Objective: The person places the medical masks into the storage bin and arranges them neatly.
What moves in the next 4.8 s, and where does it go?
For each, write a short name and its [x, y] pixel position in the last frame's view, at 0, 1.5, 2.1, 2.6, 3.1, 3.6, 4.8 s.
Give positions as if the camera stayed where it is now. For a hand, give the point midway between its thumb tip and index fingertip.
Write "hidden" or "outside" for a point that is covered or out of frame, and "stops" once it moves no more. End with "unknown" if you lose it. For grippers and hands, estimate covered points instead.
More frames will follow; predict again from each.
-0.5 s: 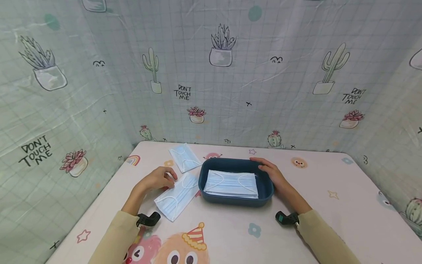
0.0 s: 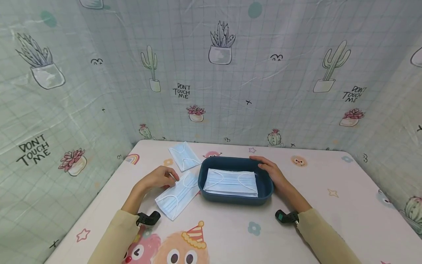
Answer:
light blue medical mask: [178, 195] [175, 191] [175, 178] [177, 169] [178, 168] [178, 169] [182, 171]
left hand: [174, 183] [172, 178] [170, 168] [170, 161] [171, 160] [173, 160] [178, 163]

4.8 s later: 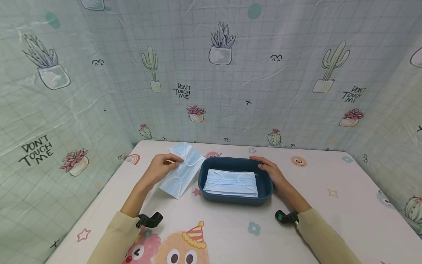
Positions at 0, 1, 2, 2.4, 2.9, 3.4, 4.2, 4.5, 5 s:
light blue medical mask: [182, 171] [189, 167] [234, 174] [233, 182] stops
left hand: [178, 163] [185, 160] [232, 162] [233, 171] [232, 172] [211, 146] [174, 155] stops

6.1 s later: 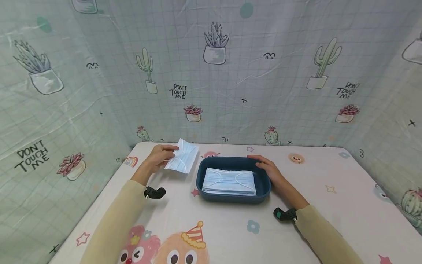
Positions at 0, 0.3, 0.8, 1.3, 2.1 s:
light blue medical mask: [182, 156] [182, 150] [196, 149] [225, 162] [232, 176]
left hand: [175, 152] [174, 146] [189, 144] [218, 153] [234, 165]

